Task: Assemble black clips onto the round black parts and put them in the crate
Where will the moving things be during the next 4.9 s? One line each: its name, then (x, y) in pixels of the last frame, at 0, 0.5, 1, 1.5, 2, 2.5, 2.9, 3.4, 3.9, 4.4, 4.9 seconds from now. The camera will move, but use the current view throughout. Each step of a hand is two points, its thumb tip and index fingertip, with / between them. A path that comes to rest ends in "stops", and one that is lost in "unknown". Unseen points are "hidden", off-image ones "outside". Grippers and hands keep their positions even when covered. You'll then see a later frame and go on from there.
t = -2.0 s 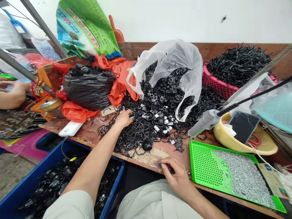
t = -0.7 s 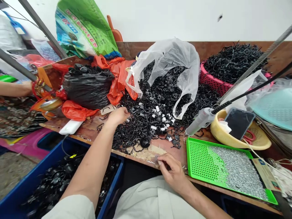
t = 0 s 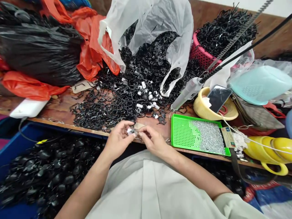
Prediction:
small black clip with white insert: (130, 131) (144, 134) (149, 132) (144, 128) (149, 130) (148, 131) (147, 132) (147, 132) (146, 137) (141, 137) (139, 130)
left hand: (136, 134)/(133, 127) (148, 139)/(148, 133) (151, 137)/(153, 130) (146, 133)/(147, 125) (151, 136)/(149, 131) (149, 137)/(147, 131) (149, 138)/(147, 133) (150, 138)/(147, 133) (148, 140)/(150, 136) (144, 141)/(146, 136) (144, 135)/(143, 130)
right hand: (141, 135)/(139, 135) (151, 137)/(147, 136) (156, 132)/(154, 130) (152, 130)/(152, 131) (154, 129)/(154, 132) (152, 131)/(152, 131) (152, 132)/(152, 133) (152, 131)/(152, 132) (149, 138)/(146, 137) (145, 139)/(142, 138) (143, 137)/(139, 131)

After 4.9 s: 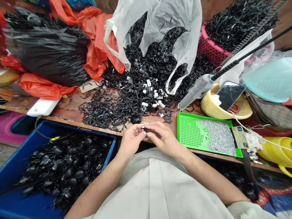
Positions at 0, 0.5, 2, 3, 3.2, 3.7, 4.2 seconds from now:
round black plastic part: (136, 119) (136, 119) (109, 117) (105, 112) (104, 111) (122, 121) (137, 129)
small black clip with white insert: (145, 128) (138, 119) hidden hidden hidden (143, 116) (140, 128)
left hand: (149, 133)/(149, 128) (129, 111)/(133, 109) (111, 117)/(109, 113) unknown
right hand: (149, 135)/(144, 129) (136, 123)/(138, 117) (125, 117)/(119, 115) (142, 125)/(139, 125) (137, 126)/(137, 126) (144, 123)/(144, 125) (141, 132)/(137, 124)

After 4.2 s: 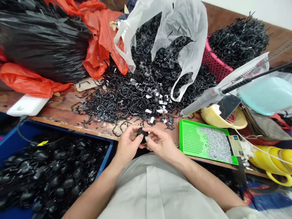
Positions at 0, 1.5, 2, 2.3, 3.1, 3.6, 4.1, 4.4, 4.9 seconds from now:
round black plastic part: (142, 136) (146, 138) (153, 140) (148, 139) (152, 147) (155, 147) (154, 150) (144, 134) (158, 142)
small black clip with white insert: (146, 134) (141, 132) (147, 136) (144, 133) (149, 139) (153, 140) (153, 143) (143, 131) (159, 139)
left hand: (146, 136)/(142, 130) (146, 136)/(142, 129) (150, 139)/(147, 132) (147, 137)/(143, 130) (156, 144)/(151, 139) (158, 145)/(155, 139) (151, 142)/(152, 143) (144, 129)/(144, 125) (161, 135)/(158, 135)
right hand: (147, 139)/(143, 131) (156, 137)/(154, 135) (159, 131)/(159, 134) (159, 132)/(158, 134) (156, 132)/(161, 137) (159, 136)/(163, 141) (156, 139)/(160, 145) (180, 125)/(177, 125) (196, 111)/(193, 112)

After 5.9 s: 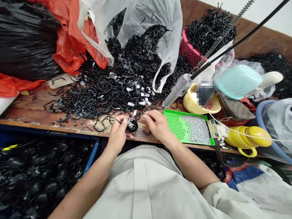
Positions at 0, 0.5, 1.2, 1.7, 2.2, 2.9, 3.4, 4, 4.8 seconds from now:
round black plastic part: (132, 126) (130, 134) (124, 128) (137, 133) (127, 133) (135, 134) (138, 133) (138, 131) (138, 135)
small black clip with white insert: (130, 124) (131, 127) (123, 125) (125, 127) (126, 130) (134, 131) (135, 129) stops
small black plastic clip: hidden (154, 116) hidden hidden (156, 128) (155, 122) stops
left hand: (129, 120)/(128, 120) (129, 125)/(130, 126) (121, 119)/(123, 122) (138, 123)/(138, 127) (125, 122)/(126, 124) (129, 124)/(137, 126) (135, 131)/(137, 126) (137, 129)/(137, 124) (138, 132)/(138, 126)
right hand: (145, 118)/(143, 119) (134, 133)/(136, 135) (152, 121)/(149, 118) (153, 124)/(149, 124) (153, 131)/(155, 126) (153, 128)/(150, 115) (143, 129)/(143, 127) (145, 128)/(144, 124) (140, 129)/(142, 129)

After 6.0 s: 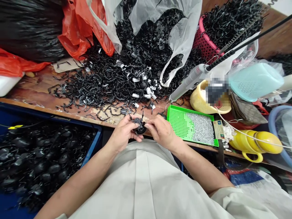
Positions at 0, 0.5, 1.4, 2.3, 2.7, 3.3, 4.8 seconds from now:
round black plastic part: (140, 128) (141, 127) (131, 122) (126, 126) (126, 127) (132, 129) (169, 119)
small black clip with white insert: (137, 122) (138, 121) (127, 116) hidden hidden hidden hidden
small black plastic clip: (162, 116) (162, 116) (148, 120) (124, 121) (124, 123) (130, 124) (172, 114)
gray electric screwdriver: (189, 82) (189, 82) (189, 82) (189, 82) (189, 82) (189, 82) (228, 112)
left hand: (140, 125)/(139, 121) (142, 125)/(141, 119) (131, 120)/(128, 114) (122, 121)/(129, 119) (130, 129)/(126, 115) (135, 130)/(136, 121) (173, 117)/(166, 114)
right hand: (148, 126)/(147, 126) (149, 127)/(148, 127) (147, 124)/(150, 121) (125, 136)/(124, 118) (137, 121)/(134, 118) (136, 127)/(135, 124) (202, 117)/(204, 112)

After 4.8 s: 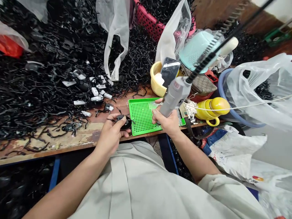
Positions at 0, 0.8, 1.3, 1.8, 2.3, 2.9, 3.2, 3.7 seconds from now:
round black plastic part: (125, 123) (125, 125) (119, 124) (126, 133) stops
small black plastic clip: (120, 118) (119, 120) (116, 122) hidden hidden hidden hidden hidden
gray electric screwdriver: (173, 99) (190, 100) (145, 94) (173, 97) (175, 105) (174, 90) (156, 93) (178, 96)
left hand: (128, 120)/(121, 118) (128, 122)/(121, 119) (127, 121)/(120, 122) (123, 121)/(123, 126) (126, 121)/(125, 124) (126, 122)/(125, 127) (126, 123)/(124, 128) (126, 121)/(125, 123)
right hand: (153, 111)/(157, 103) (153, 110)/(157, 99) (118, 112)/(125, 106) (154, 108)/(158, 101) (156, 113)/(161, 108) (140, 102)/(145, 90) (127, 107)/(132, 103) (159, 105)/(163, 100)

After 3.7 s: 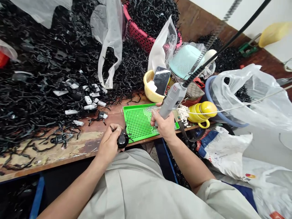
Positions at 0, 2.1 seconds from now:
gray electric screwdriver: (171, 102) (109, 135)
left hand: (122, 129)/(121, 131) outside
right hand: (154, 112)/(157, 107) (95, 134)/(106, 120)

